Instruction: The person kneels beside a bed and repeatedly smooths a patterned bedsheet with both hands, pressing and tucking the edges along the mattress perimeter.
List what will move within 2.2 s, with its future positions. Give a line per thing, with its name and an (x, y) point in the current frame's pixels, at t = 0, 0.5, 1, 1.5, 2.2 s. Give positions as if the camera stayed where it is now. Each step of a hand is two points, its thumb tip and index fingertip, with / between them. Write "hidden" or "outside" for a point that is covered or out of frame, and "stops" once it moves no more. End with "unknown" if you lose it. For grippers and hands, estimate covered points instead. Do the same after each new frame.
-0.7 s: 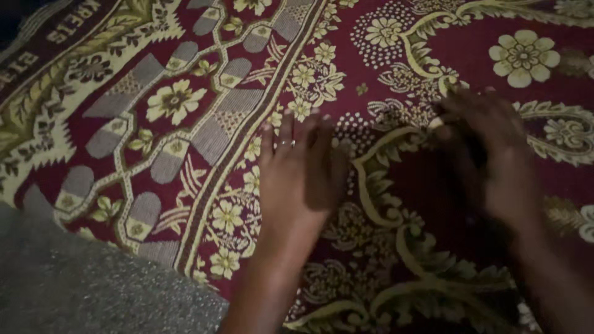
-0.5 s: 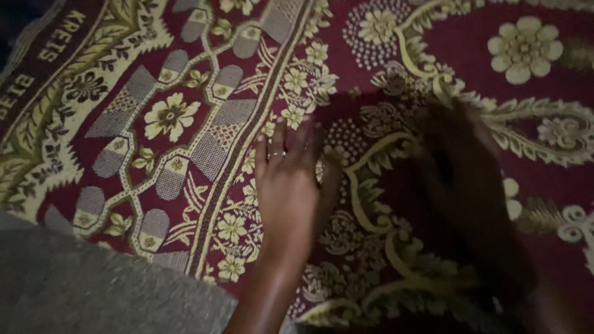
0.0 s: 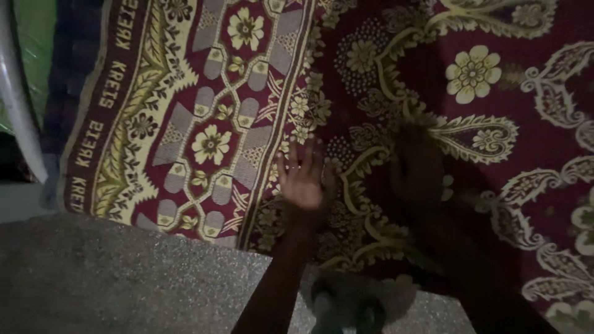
maroon floral patterned bedsheet: (357, 135) (338, 103) (334, 52) (280, 11) (213, 19)
left hand: (327, 159)/(319, 142) (327, 139)/(311, 113) (254, 60)/(245, 25) (144, 13)/outside (162, 30)/outside
right hand: (393, 156)/(397, 131) (389, 135)/(394, 103) (414, 114)/(425, 89) (281, 64)/(299, 46) (152, 37)/(177, 20)

